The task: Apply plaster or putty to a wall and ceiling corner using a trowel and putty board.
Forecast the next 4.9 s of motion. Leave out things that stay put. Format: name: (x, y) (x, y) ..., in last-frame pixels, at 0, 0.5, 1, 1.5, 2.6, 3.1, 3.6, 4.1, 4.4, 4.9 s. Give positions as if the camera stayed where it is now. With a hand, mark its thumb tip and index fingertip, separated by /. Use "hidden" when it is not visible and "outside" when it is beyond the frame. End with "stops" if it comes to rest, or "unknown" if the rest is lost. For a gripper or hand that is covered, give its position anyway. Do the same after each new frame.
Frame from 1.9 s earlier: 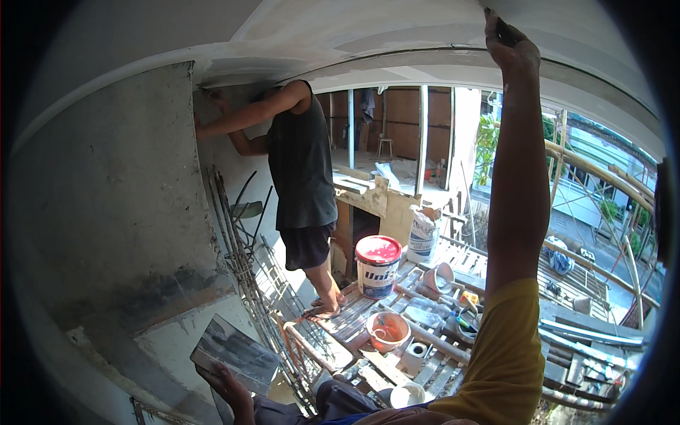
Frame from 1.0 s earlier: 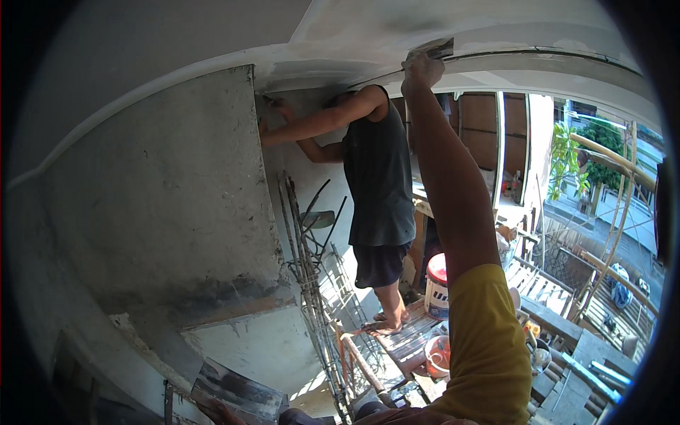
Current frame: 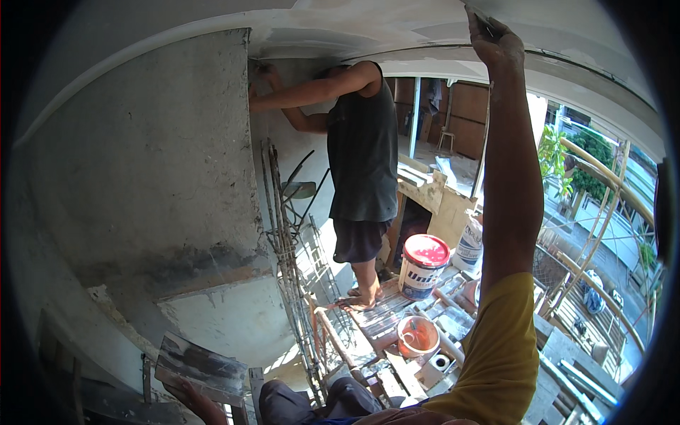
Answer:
small metal putty scraper: (483, 21) hidden (432, 39) (375, 21) (517, 21) hidden (612, 73) outside (390, 35) (495, 5)
wide metal putty board: (202, 369) (211, 370) (203, 380) hidden (196, 378) (211, 365) (231, 357) (197, 385) (188, 387) (206, 369)
left hand: (180, 378)/(164, 380) (187, 379)/(169, 377) (187, 393)/(169, 390) outside (176, 394)/(159, 395) (188, 377)/(170, 373) (204, 369)/(187, 358) (196, 400)/(172, 396) (178, 400)/(163, 403) (183, 383)/(166, 382)

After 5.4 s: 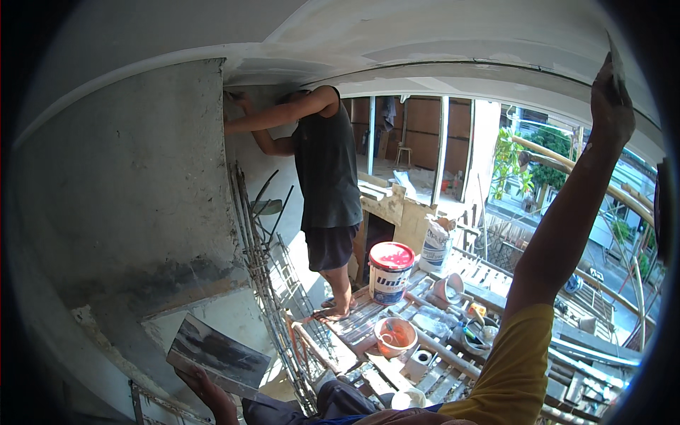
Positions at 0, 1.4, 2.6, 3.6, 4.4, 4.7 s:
small metal putty scraper: (616, 66) (329, 58) (615, 58) (266, 61) (341, 42) (388, 27)
wide metal putty board: (219, 356) (180, 412) (199, 368) (173, 417) (183, 409) (184, 404)
left hand: (195, 366)/(175, 359) (176, 424)/outside (176, 383)/(160, 384) outside outside (169, 419)/outside
right hand: (621, 83)/(615, 60) (332, 57)/(332, 51) (613, 61)/(599, 31) (267, 67)/(269, 68) (348, 43)/(343, 33) (401, 29)/(391, 16)

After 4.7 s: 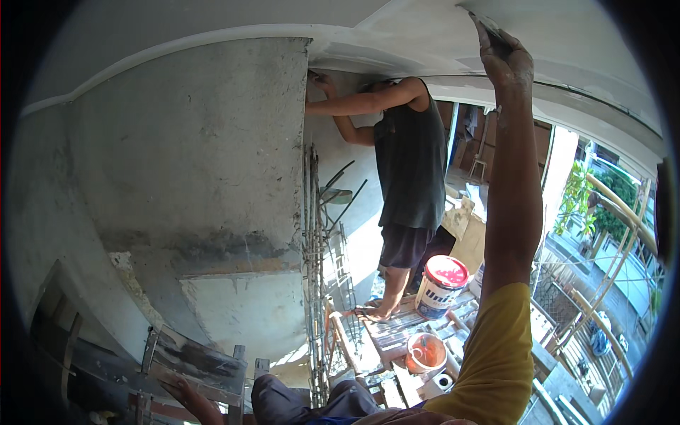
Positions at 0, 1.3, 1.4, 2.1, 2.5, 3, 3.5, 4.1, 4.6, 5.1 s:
small metal putty scraper: (490, 31) (326, 336) (347, 308) (385, 99) (342, 28) (387, 43) (453, 23) hidden (350, 319) (381, 308)
wide metal putty board: (198, 365) (297, 339) (283, 335) (243, 351) (206, 381) (218, 368) (217, 376) (232, 364) (319, 339) (314, 314)
left hand: (177, 375)/(159, 376) (275, 325)/(289, 316) (258, 320)/(261, 305) (237, 353)/(217, 344) (212, 391)/(192, 391) (207, 376)/(188, 377) (206, 384)/(183, 380) (217, 372)/(196, 363) (290, 325)/(309, 316) (306, 337)/(287, 317)
right hand: (504, 36)/(493, 19) (332, 347)/(317, 335) (352, 325)/(338, 311) (381, 104)/(381, 98) (340, 40)/(345, 38) (391, 42)/(390, 35) (463, 24)/(454, 12) unknown

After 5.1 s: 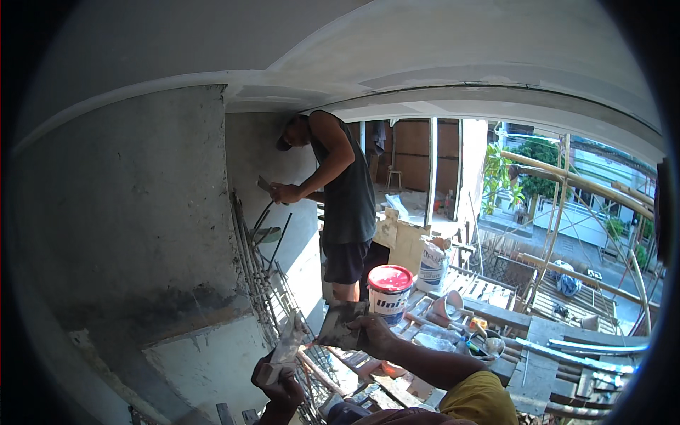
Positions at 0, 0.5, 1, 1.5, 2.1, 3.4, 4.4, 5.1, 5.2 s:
small metal putty scraper: (342, 325) (568, 72) (491, 24) (429, 21) (535, 23) (296, 358) (585, 95) (582, 46) (528, 37)
wide metal putty board: (285, 346) (295, 349) (290, 360) (281, 360) (282, 367) (298, 394) (282, 366) (249, 390) (251, 388)
left hand: (286, 370)/(261, 357) (301, 370)/(286, 355) (291, 375)/(272, 361) (281, 373)/(262, 358) (281, 378)/(259, 363) (271, 365)/(286, 354) (282, 377)/(264, 362) (245, 396)/(225, 391) (246, 395)/(226, 390)
right hand: (352, 323)/(344, 312) (544, 87)/(559, 74) (486, 41)/(503, 13) (419, 39)/(426, 8) (527, 32)/(546, 18) (310, 357)/(282, 353) (564, 103)/(572, 94) (567, 57)/(581, 43) (527, 46)/(540, 32)

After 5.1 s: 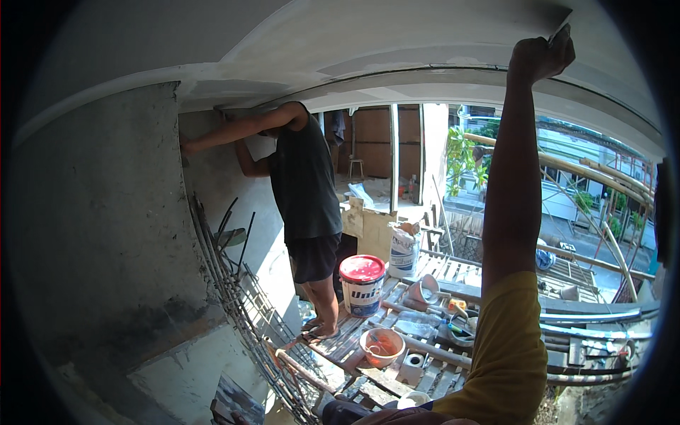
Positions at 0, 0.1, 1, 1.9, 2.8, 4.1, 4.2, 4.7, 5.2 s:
small metal putty scraper: (560, 28) (502, 17) (465, 44) (556, 56) (503, 61) (599, 78) (600, 67) (603, 65) (516, 56)
wide metal putty board: (238, 403) (239, 400) (250, 382) (239, 390) (253, 397) (257, 384) (256, 386) (251, 389) (247, 392)
left hand: (235, 410)/(215, 408) (236, 409)/(216, 406) (245, 390)/(220, 384) (233, 400)/(211, 397) (243, 403)/(217, 400) (243, 393)/(221, 388) (243, 391)/(222, 387) (238, 396)/(216, 392) (231, 402)/(208, 400)
right hand: (544, 38)/(560, 25) (501, 26)/(516, 12) (466, 59)/(478, 35) (541, 67)/(554, 50) (488, 57)/(494, 54) (577, 61)/(577, 60) (597, 51)/(594, 48) (588, 66)/(597, 63) (507, 70)/(520, 55)

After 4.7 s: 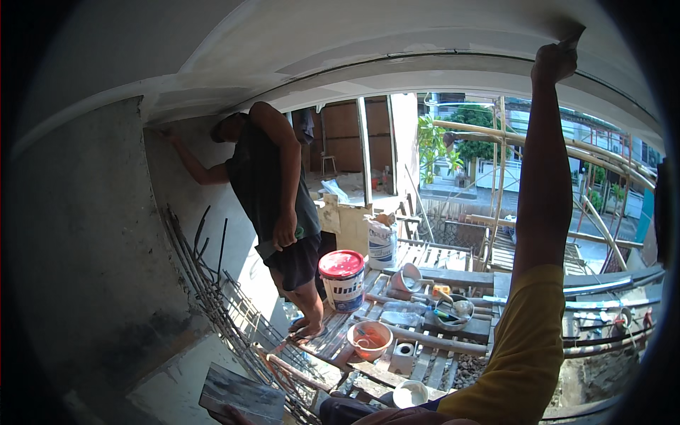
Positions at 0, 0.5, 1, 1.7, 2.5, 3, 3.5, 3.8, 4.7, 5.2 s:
small metal putty scraper: (572, 39) (477, 36) (382, 19) (372, 43) (459, 20) (407, 44) (442, 25) outside (433, 10) (336, 32)
wide metal putty board: (242, 395) (239, 398) (225, 409) (227, 413) (217, 416) outside (216, 417) (217, 408) (221, 403) (222, 408)
left hand: (230, 403)/(210, 401) (225, 409)/(204, 410) (216, 420)/(197, 424) (219, 424)/(195, 424) outside outside outside (207, 420)/(180, 420) (210, 414)/(184, 415) (208, 420)/(193, 416)
right hand: (555, 41)/(565, 37) (467, 51)/(480, 34) (378, 33)/(388, 16) (361, 38)/(369, 30) (436, 31)/(445, 22) (385, 46)/(391, 39) (423, 17)/(433, 14) outside (426, 29)/(435, 2) (341, 45)/(341, 21)

